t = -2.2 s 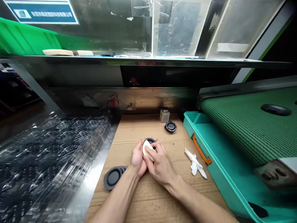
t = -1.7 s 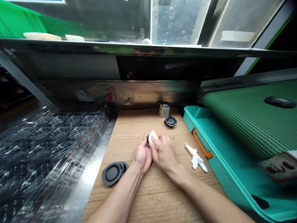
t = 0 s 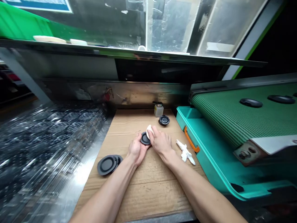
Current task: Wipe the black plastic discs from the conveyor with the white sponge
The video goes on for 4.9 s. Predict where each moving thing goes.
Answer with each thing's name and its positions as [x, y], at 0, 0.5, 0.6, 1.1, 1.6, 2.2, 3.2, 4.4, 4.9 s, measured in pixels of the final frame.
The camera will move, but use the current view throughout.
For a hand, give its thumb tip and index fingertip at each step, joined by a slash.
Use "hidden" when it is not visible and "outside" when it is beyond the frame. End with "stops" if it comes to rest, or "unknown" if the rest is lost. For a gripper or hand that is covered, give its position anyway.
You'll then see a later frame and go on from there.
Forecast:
white half-round sponge: [149, 131] [145, 136] [152, 130] [161, 130] [153, 130] [152, 133] [156, 138] [162, 138] [162, 138]
orange air blow gun: hidden hidden hidden hidden hidden hidden hidden [275, 203] outside
left hand: [142, 134]/[147, 131] [143, 134]/[146, 133] [142, 134]/[147, 133] [154, 143]/[144, 125] [153, 142]/[138, 123] [143, 135]/[150, 134] [137, 134]/[150, 135] unknown
right hand: [148, 135]/[150, 132] [147, 136]/[151, 135] [151, 134]/[154, 131] [162, 128]/[163, 127] [156, 130]/[156, 128] [152, 135]/[152, 132] [157, 135]/[159, 137] outside/[273, 220] outside

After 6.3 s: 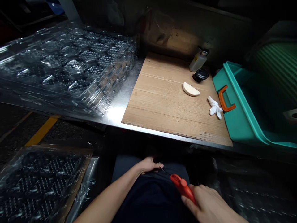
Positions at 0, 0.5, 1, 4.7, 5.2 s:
white half-round sponge: [191, 90] hidden hidden [186, 85] [175, 84]
black plastic disc: [157, 161] [156, 164] [155, 168] hidden hidden
orange air blow gun: [184, 189] hidden hidden [263, 158] [263, 158]
left hand: [163, 167]/[163, 158] [163, 172]/[163, 164] [163, 180]/[162, 164] unknown

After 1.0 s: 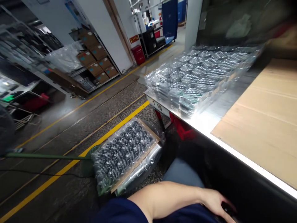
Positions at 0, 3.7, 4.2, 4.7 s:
right hand: [205, 191]/[204, 180] outside outside outside

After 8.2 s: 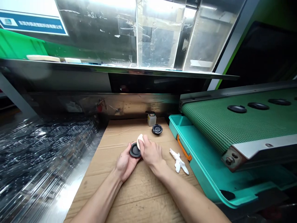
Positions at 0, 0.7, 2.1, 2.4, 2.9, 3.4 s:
white half-round sponge: [140, 141] [142, 142] [140, 153] [137, 152] stops
black plastic disc: [135, 150] [130, 151] [126, 148] [132, 156] [134, 163] [137, 166]
crumpled white cloth: [179, 162] [179, 162] [179, 162] [172, 153] [151, 171] [155, 174]
left hand: [133, 144]/[139, 140] [128, 145]/[134, 141] [119, 140]/[130, 140] [130, 141]/[140, 148] [136, 148]/[142, 159] [140, 149]/[144, 165]
right hand: [138, 146]/[141, 144] [144, 143]/[148, 141] [148, 144]/[148, 146] [172, 152]/[173, 155] [141, 154]/[140, 157] [145, 157]/[145, 160]

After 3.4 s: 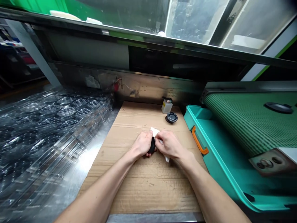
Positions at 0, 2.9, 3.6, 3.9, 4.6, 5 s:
white half-round sponge: [155, 131] [169, 133] [153, 128] [139, 129] [146, 127] [152, 130]
black plastic disc: [152, 146] hidden [136, 115] stops
black plastic disc: [278, 108] [269, 89] [144, 132] [144, 127] [141, 132] [144, 130]
crumpled white cloth: [166, 157] [185, 153] stops
left hand: [154, 131]/[157, 147] [274, 93]/[274, 81] [143, 125]/[150, 125] [141, 125]/[147, 124] [142, 126]/[150, 125] [141, 124]/[148, 123]
right hand: [158, 140]/[157, 143] [156, 138]/[156, 135] [150, 136]/[148, 127] [141, 135]/[138, 128] [146, 136]/[142, 129] [149, 136]/[153, 123]

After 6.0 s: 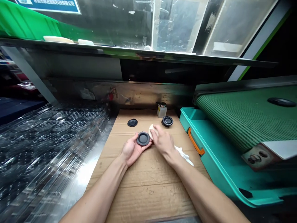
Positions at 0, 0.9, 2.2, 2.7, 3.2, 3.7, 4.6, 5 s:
white half-round sponge: [151, 131] [155, 138] [155, 138] [156, 134] [156, 133] [153, 138] [144, 130] [146, 127]
black plastic disc: [143, 139] [138, 140] [141, 146] [137, 161] [137, 161] [137, 161] hidden hidden
black plastic disc: [281, 102] [281, 102] [281, 102] [281, 102] [281, 102] [144, 130] [141, 137] [143, 137]
left hand: [139, 134]/[146, 133] [134, 134]/[145, 134] [143, 142]/[142, 143] [159, 135]/[156, 126] [165, 124]/[176, 121] [149, 133]/[146, 121] [138, 130]/[145, 128] [138, 131]/[146, 130]
right hand: [152, 133]/[152, 130] [155, 136]/[156, 134] [155, 136]/[157, 136] [157, 136]/[158, 135] [156, 135]/[157, 134] [152, 144]/[153, 137] [142, 140]/[140, 132] [146, 140]/[142, 133]

